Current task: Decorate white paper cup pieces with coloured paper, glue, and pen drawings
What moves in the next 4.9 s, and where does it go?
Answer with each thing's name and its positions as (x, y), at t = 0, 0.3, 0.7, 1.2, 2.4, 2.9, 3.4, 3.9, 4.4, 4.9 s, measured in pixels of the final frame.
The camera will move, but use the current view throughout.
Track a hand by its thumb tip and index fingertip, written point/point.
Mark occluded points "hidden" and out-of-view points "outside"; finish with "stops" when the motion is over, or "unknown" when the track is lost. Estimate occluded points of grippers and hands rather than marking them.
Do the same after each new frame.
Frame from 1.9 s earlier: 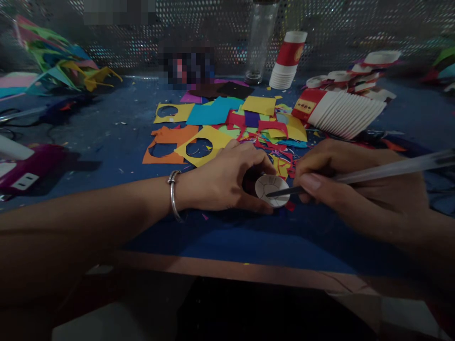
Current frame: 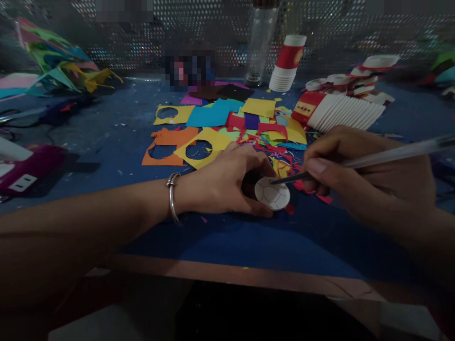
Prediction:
clear pen with black tip: (363, 162) (362, 163) (353, 160) (359, 168) (367, 168) (369, 169) (366, 170) (370, 171) (368, 173) (361, 171)
right hand: (304, 160)/(308, 177) (301, 165)/(311, 185) (298, 162)/(302, 176) (297, 167)/(302, 185) (306, 166)/(307, 184) (311, 165)/(313, 182) (308, 167)/(311, 187) (313, 164)/(313, 183) (313, 168)/(312, 185) (309, 166)/(306, 182)

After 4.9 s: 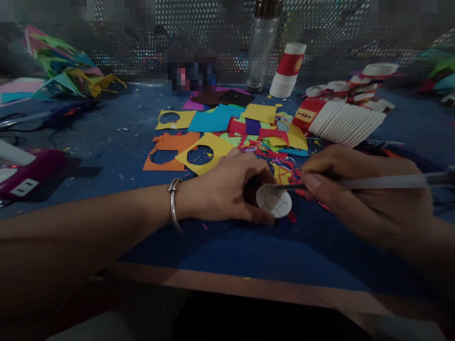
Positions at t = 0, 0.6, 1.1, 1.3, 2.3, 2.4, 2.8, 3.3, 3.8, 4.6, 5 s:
clear pen with black tip: (365, 183) (362, 186) (364, 184) (365, 183) (349, 190) (349, 191) (356, 191) (354, 190) (349, 191) (349, 189) (351, 183)
right hand: (312, 175)/(308, 191) (311, 178)/(310, 194) (304, 178)/(304, 193) (302, 179)/(303, 195) (291, 185)/(296, 202) (290, 186)/(294, 201) (295, 186)/(301, 204) (293, 186)/(297, 201) (292, 185)/(295, 201) (290, 188)/(295, 203) (299, 177)/(306, 198)

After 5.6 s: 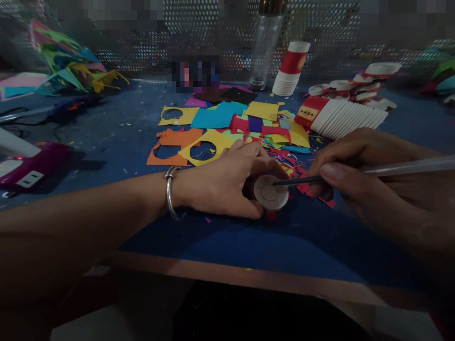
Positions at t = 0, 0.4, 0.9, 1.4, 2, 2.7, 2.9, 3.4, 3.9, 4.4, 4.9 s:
clear pen with black tip: (370, 171) (366, 175) (357, 176) (344, 176) (342, 181) (345, 185) (338, 185) (349, 183) (350, 185) (338, 185) (341, 185)
left hand: (261, 210)/(285, 187) (273, 224)/(269, 178) (274, 222)/(262, 183) (272, 222)/(264, 185) (273, 222)/(262, 186) stops
right hand: (320, 167)/(317, 183) (306, 172)/(310, 188) (297, 177)/(302, 191) (295, 175)/(293, 188) (291, 180)/(289, 192) (292, 182)/(294, 194) (289, 182)/(290, 193) (293, 180)/(291, 190) (292, 182)/(290, 192) (287, 181)/(286, 191) (290, 182)/(289, 194)

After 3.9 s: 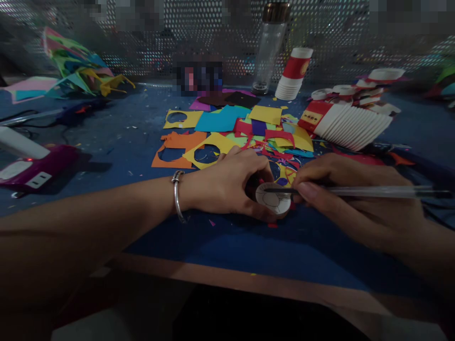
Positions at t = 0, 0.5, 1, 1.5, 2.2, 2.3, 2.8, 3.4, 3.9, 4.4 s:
clear pen with black tip: (358, 191) (345, 191) (348, 191) (348, 191) (348, 190) (356, 188) (356, 190) (356, 188) (360, 184) (353, 186)
right hand: (298, 186)/(295, 197) (293, 186)/(292, 196) (296, 187)/(295, 199) (295, 186)/(295, 197) (294, 187)/(293, 197) (298, 185)/(297, 196) (297, 186)/(298, 200) (299, 186)/(299, 198) (305, 181)/(308, 195) (300, 183)/(301, 196)

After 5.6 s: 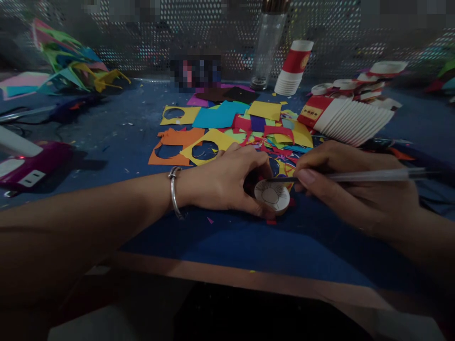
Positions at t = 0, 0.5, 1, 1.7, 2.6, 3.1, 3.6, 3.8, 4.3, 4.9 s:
clear pen with black tip: (353, 176) (363, 181) (361, 178) (362, 178) (366, 186) (362, 190) (363, 184) (364, 181) (364, 178) (366, 177)
right hand: (299, 173)/(298, 187) (305, 177)/(306, 190) (305, 173)/(305, 185) (308, 173)/(306, 185) (306, 184)/(308, 199) (301, 187)/(306, 205) (299, 185)/(309, 205) (299, 183)/(310, 204) (299, 180)/(317, 207) (300, 181)/(318, 207)

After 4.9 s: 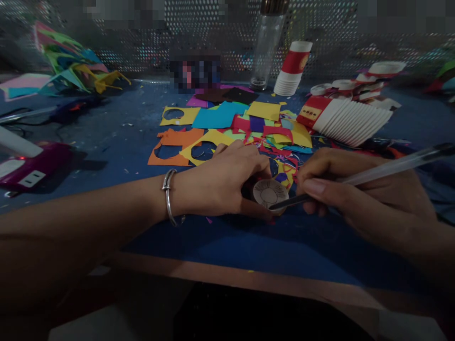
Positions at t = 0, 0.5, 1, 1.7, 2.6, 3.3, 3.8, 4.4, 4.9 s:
right hand: (297, 181)/(315, 207) (300, 176)/(316, 202) (302, 176)/(317, 201) (304, 176)/(317, 200) (303, 172)/(317, 198) (297, 177)/(314, 204) (295, 176)/(309, 203) (295, 178)/(307, 205) (297, 172)/(306, 195)

